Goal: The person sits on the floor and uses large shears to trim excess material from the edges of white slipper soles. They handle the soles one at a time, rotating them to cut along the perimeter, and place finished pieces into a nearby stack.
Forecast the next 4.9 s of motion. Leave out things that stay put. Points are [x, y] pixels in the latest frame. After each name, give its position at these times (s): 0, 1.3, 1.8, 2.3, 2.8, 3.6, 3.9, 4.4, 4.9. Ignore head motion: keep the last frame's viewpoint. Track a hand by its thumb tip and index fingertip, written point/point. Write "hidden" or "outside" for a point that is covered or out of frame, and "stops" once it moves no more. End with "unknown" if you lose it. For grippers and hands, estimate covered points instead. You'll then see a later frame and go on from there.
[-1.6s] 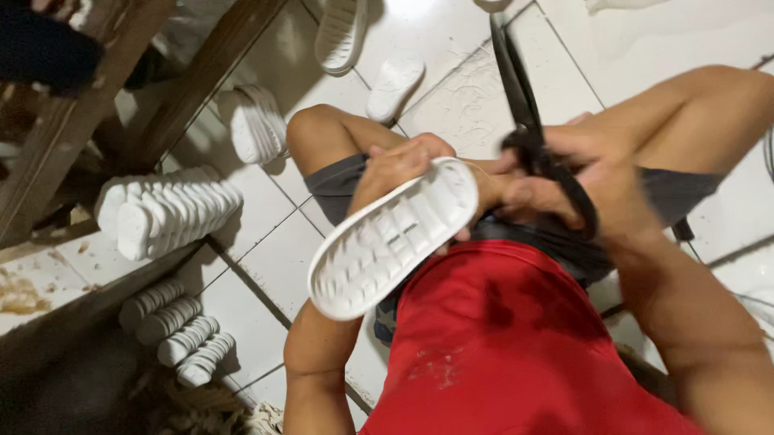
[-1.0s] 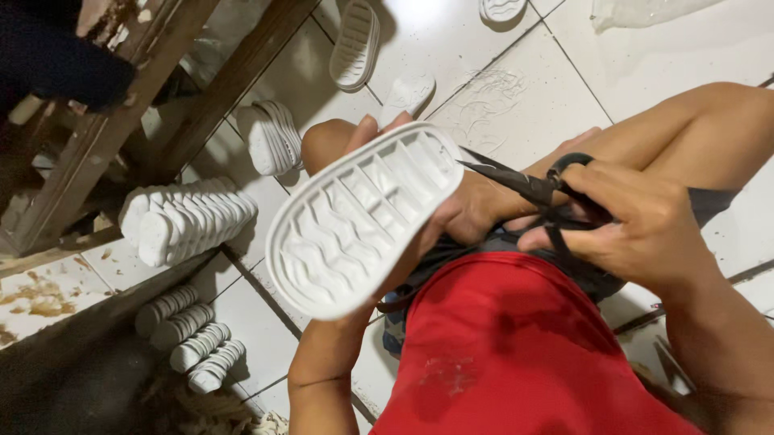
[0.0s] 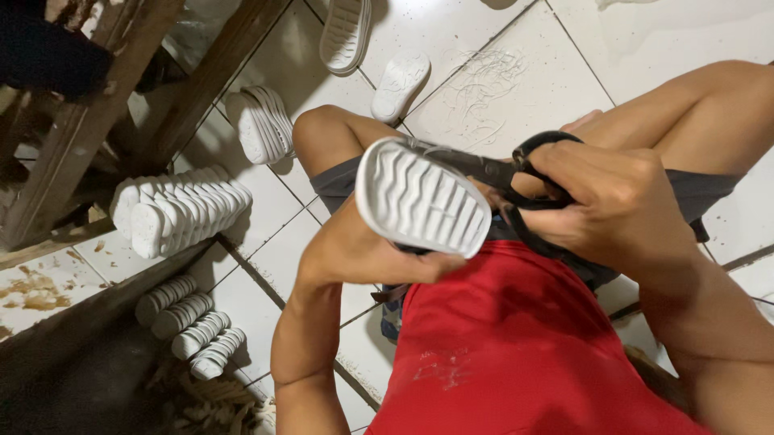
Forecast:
large black shears: [503, 176] [512, 155] [502, 132] [527, 160] [514, 158] [520, 154] [523, 156] [530, 164] [537, 173]
white slipper sole: [422, 199] outside stops
white slipper sole: [343, 33] [344, 14] [430, 84] [410, 97] [442, 138] [452, 206] [443, 226] [422, 243] [394, 241]
left hand: [449, 266]/[468, 188] [360, 22]/outside [415, 52]/[401, 24] [355, 90]/[355, 32] [392, 136]/[389, 67] [397, 160]/[424, 120] [389, 166]/[444, 150] [396, 154]/[449, 182] [409, 149]/[456, 188]
right hand: [515, 185]/[537, 169] [497, 167]/[497, 173] [486, 146]/[483, 145] [513, 191]/[520, 166] [519, 186]/[540, 170] [517, 172]/[558, 164] [510, 184]/[558, 166] [532, 183]/[572, 162] [536, 211]/[581, 178]

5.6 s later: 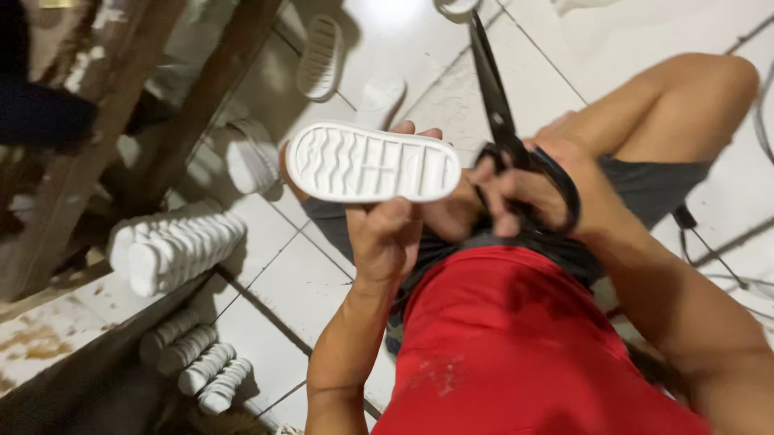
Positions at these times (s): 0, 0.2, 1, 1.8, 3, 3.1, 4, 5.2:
large black shears: [510, 143] [522, 180] [517, 191] [482, 176] [499, 170] [501, 174] [514, 174] [518, 187]
white slipper sole: [373, 164] [345, 156] [350, 179] [409, 228] [444, 206] [437, 216] [422, 252] [396, 248]
left hand: [415, 202]/[400, 125] [377, 193]/[358, 123] [416, 225]/[357, 144] [429, 295]/[446, 216] [396, 211]/[396, 153] [390, 212]/[395, 156] [381, 194]/[424, 195] [397, 153]/[452, 200]
right hand: [495, 177]/[489, 181] [512, 227]/[507, 193] [512, 226]/[506, 222] [490, 195]/[509, 177] [514, 183]/[541, 182] [504, 192]/[539, 190] [522, 198]/[555, 169] [515, 221]/[535, 189]

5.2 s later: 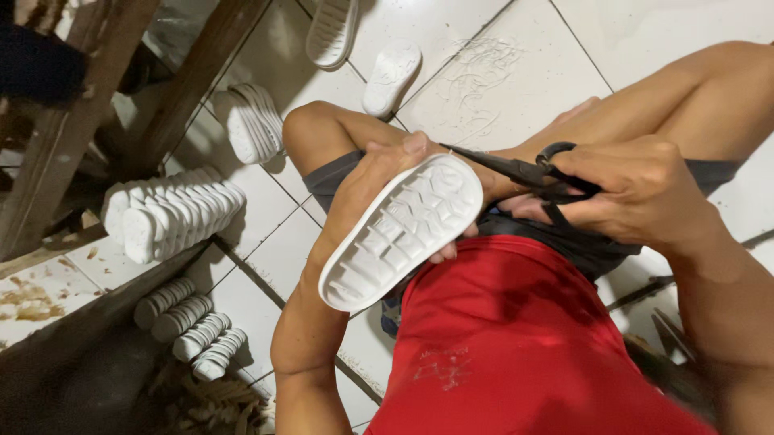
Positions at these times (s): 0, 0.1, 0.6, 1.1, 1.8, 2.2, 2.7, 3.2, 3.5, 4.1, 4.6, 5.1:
large black shears: [535, 176] [534, 170] [550, 167] [557, 162] [542, 168] [533, 109] [525, 134] [530, 161] [530, 184] [537, 177] [543, 159] [514, 132]
white slipper sole: hidden hidden hidden [420, 191] [441, 209] [493, 197] [480, 195] hidden hidden hidden hidden [440, 138]
left hand: [411, 132]/[464, 186] [410, 134]/[466, 183] [424, 144]/[477, 189] [393, 129]/[464, 164] [407, 131]/[468, 170] [481, 217]/[455, 151] [478, 237]/[455, 145] [439, 241]/[411, 144] [426, 239]/[373, 126] [442, 244]/[415, 148] [448, 243]/[459, 177] [422, 124]/[442, 119]
right hand: [527, 213]/[552, 180] [526, 212]/[555, 193] [558, 187]/[597, 152] [541, 198]/[577, 163] [511, 199]/[523, 177] [503, 156]/[503, 163] [505, 192]/[495, 178] [513, 220]/[503, 194] [504, 228]/[557, 204] [529, 215]/[567, 200] [523, 178]/[529, 167] [488, 160]/[489, 154]

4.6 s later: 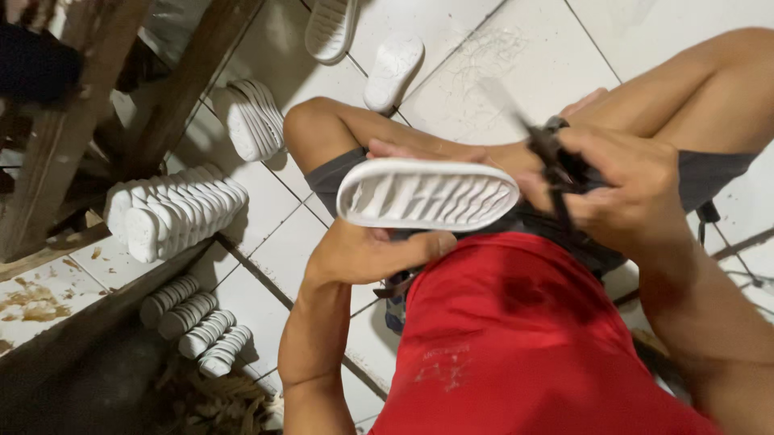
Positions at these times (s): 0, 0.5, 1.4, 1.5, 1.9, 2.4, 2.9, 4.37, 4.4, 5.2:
large black shears: [550, 155] [520, 127] [514, 144] [507, 136] [510, 140] [505, 131] [517, 138] [550, 130] [542, 131] [535, 169]
white slipper sole: hidden [445, 136] outside stops
white slipper sole: [330, 28] [330, 28] [368, 53] [362, 78] [406, 146] [426, 185] [412, 228] [425, 234] [425, 225] [348, 208]
left hand: [453, 243]/[463, 175] [425, 119]/[445, 114] [347, 67]/[317, 5] [324, 82]/[306, 13] [374, 140]/[364, 54] [393, 165]/[396, 91] [392, 172]/[439, 144] [457, 111]/[547, 165] [464, 125]/[548, 157] [446, 230]/[377, 125]
right hand: [530, 174]/[535, 163] [492, 155]/[494, 149] [506, 172]/[509, 151] [502, 182]/[513, 143] [509, 169]/[534, 154] [522, 151]/[543, 140] [510, 171]/[574, 151] [520, 185]/[522, 158] [514, 179]/[513, 157] [515, 206]/[553, 196]

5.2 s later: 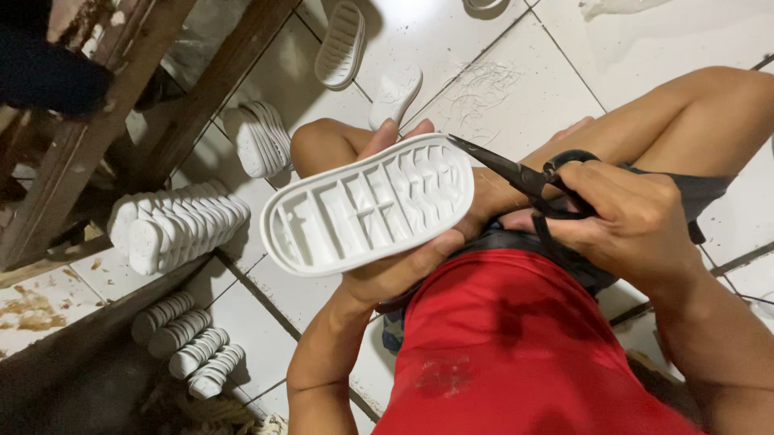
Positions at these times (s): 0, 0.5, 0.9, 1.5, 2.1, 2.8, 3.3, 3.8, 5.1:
large black shears: [532, 182] [527, 182] [545, 170] [527, 188] [499, 181] [516, 168] [518, 181] [522, 127] [510, 161]
white slipper sole: [368, 204] [406, 178] [409, 215] [414, 178] [441, 195] [448, 243] [399, 274] [432, 198] [340, 208]
left hand: [451, 237]/[388, 138] [458, 252]/[442, 168] [467, 291]/[477, 177] [349, 184]/[345, 112] [396, 203]/[387, 138] [384, 192]/[429, 169] [395, 176]/[442, 204] [479, 212]/[463, 148] [439, 186]/[347, 104]
right hand: [514, 217]/[549, 207] [519, 218]/[550, 202] [514, 212]/[500, 187] [510, 232]/[542, 196] [512, 187]/[529, 181] [539, 183]/[556, 160] [531, 187]/[548, 164] [498, 171]/[489, 168] [503, 218]/[535, 175]

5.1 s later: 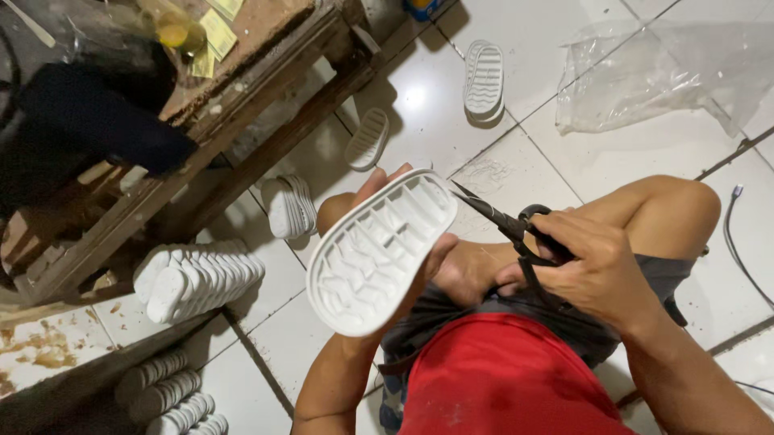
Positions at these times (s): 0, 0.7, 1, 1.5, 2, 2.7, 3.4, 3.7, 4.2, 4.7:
large black shears: [513, 227] [516, 238] [541, 228] [521, 247] [528, 233] [511, 155] [515, 196] [518, 222] [521, 239] [509, 226]
white slipper sole: [381, 250] [422, 229] [398, 233] [413, 236] [456, 238] hidden hidden hidden hidden hidden
white slipper sole: [366, 138] [366, 138] [366, 138] [366, 138] [366, 138] [366, 138] [457, 183] [444, 182] [456, 201] [468, 229]
left hand: [459, 239]/[398, 172] [460, 280]/[442, 206] [440, 266]/[444, 196] [445, 248]/[458, 211] [467, 249]/[474, 220] [404, 152]/[385, 137] [434, 184]/[419, 149] [408, 178]/[396, 134] [417, 200]/[410, 150] [440, 224]/[427, 178]
right hand: [508, 274]/[533, 239] [520, 270]/[543, 254] [521, 256]/[531, 221] [513, 276]/[514, 246] [492, 267]/[496, 244] [487, 157]/[481, 169] [491, 215]/[488, 217] [510, 243]/[509, 235] [513, 269]/[542, 255] [520, 241]/[530, 228]

